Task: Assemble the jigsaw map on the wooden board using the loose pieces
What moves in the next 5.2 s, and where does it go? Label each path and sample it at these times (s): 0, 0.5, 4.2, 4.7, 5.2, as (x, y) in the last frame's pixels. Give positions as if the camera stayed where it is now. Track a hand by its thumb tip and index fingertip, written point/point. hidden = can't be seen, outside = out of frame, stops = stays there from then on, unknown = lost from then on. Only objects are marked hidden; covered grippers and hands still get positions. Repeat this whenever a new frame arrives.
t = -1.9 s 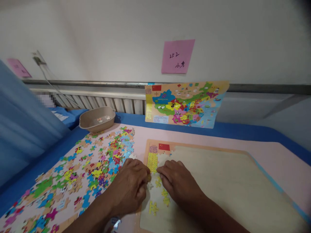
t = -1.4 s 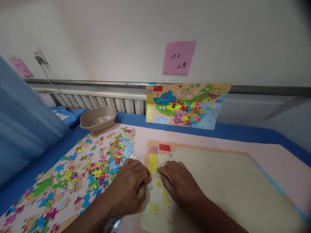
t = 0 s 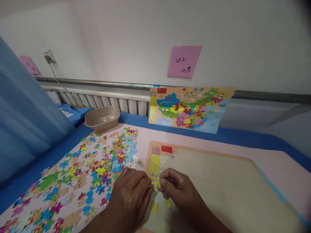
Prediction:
yellow jigsaw piece: (156, 184) (158, 191) (164, 176) (163, 177) (161, 178)
left hand: (149, 185)/(154, 186) (151, 192)/(155, 194) unknown
right hand: (159, 179)/(160, 185) (163, 189)/(163, 192) (172, 181)/(170, 177) (171, 181)/(170, 177) (169, 182)/(167, 179)

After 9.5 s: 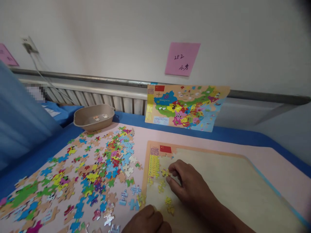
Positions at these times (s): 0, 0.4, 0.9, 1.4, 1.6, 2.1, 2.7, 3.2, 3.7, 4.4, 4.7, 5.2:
left hand: (174, 227)/outside (160, 205)/(154, 220) (151, 194)/(152, 201) (153, 200)/(155, 201) (153, 200)/(155, 201) (155, 201)/(157, 202) (144, 180)/(143, 187) (151, 178)/(149, 185) (148, 177)/(152, 181) (147, 184)/(149, 194) (143, 203)/(147, 212) (142, 202)/(148, 208)
right hand: (171, 176)/(171, 175) (170, 176)/(171, 175) (175, 173)/(174, 173) (169, 180)/(153, 173) (168, 180)/(152, 172) (168, 181)/(151, 172) (165, 179)/(152, 174) stops

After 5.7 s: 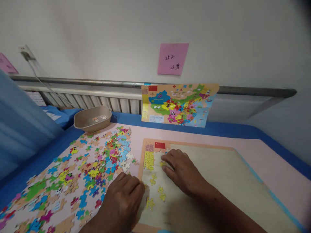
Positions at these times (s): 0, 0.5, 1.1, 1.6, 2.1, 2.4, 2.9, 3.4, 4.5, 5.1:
yellow jigsaw piece: (163, 164) (170, 176) (181, 220) (181, 220) (178, 218) (177, 215) (181, 216) (178, 220) stops
yellow jigsaw piece with print: (150, 203) (150, 203) (159, 214) (168, 224) (172, 221) (172, 219) (169, 215) (169, 215) (175, 225) (175, 225)
left hand: (136, 192)/(141, 198) (143, 199)/(143, 208) (162, 224)/outside outside outside outside outside outside outside outside
right hand: (165, 165)/(162, 163) (171, 177)/(173, 178) (187, 225)/(187, 227) (187, 225)/(185, 223) (187, 221)/(182, 221) (182, 217)/(181, 214) (184, 221)/(180, 217) (185, 226)/(181, 223) (188, 227)/(185, 223) (188, 224)/(184, 222)

